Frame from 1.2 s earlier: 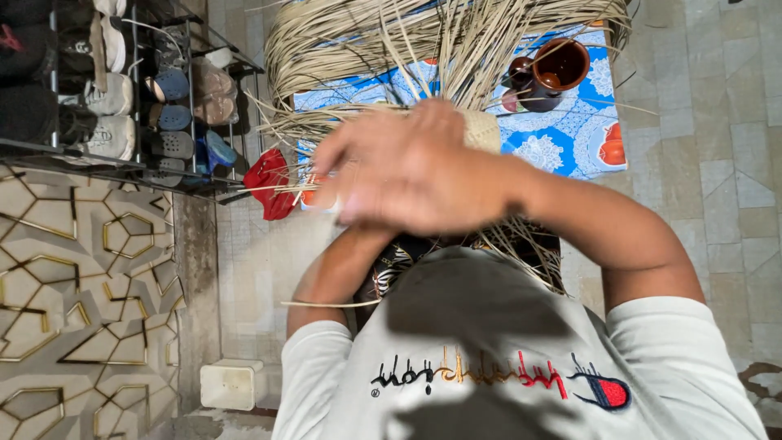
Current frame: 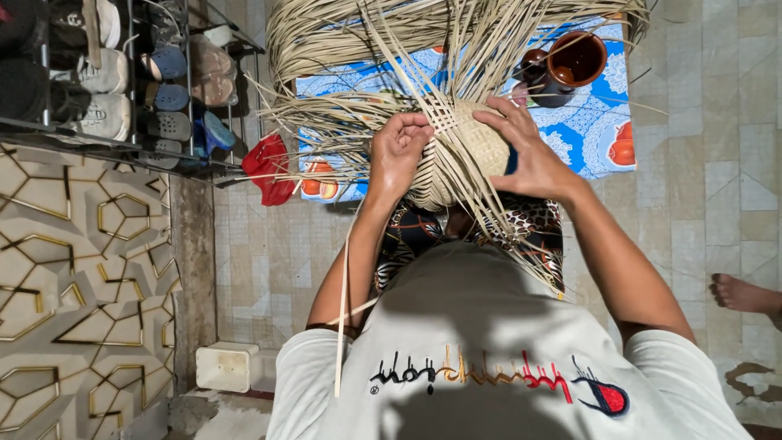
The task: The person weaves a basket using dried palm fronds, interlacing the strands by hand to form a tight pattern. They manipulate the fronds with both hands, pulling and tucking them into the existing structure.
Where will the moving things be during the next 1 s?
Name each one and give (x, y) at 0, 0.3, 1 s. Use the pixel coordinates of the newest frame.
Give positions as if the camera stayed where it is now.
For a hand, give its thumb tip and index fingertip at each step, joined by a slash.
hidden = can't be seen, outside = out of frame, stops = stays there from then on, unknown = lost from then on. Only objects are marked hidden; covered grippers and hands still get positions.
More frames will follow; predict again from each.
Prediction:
right hand: (481, 183)/(473, 114) (447, 133)/(447, 124) (462, 151)/(453, 140)

